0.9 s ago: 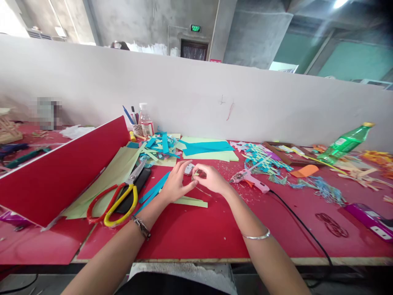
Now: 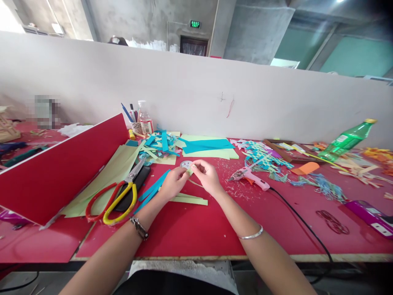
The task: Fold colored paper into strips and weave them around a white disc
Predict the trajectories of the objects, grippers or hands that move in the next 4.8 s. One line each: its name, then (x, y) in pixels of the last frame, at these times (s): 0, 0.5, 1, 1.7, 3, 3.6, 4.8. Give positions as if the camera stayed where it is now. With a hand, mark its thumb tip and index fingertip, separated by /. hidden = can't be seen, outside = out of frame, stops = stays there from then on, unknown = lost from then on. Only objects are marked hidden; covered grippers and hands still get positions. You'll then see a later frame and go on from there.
pale green paper strip: (191, 170) (191, 169) (194, 169) (193, 177) (199, 167) (206, 168) (209, 169)
left hand: (188, 173)/(186, 180) (185, 172)/(187, 180) (185, 167)/(184, 171) (194, 176)/(191, 184) (191, 173)/(188, 170) stops
right hand: (193, 166)/(191, 168) (197, 163)/(197, 163) (202, 162)/(201, 164) (203, 162)/(204, 161) (193, 166)/(193, 166) (194, 166)/(194, 167) (193, 167)/(194, 171)

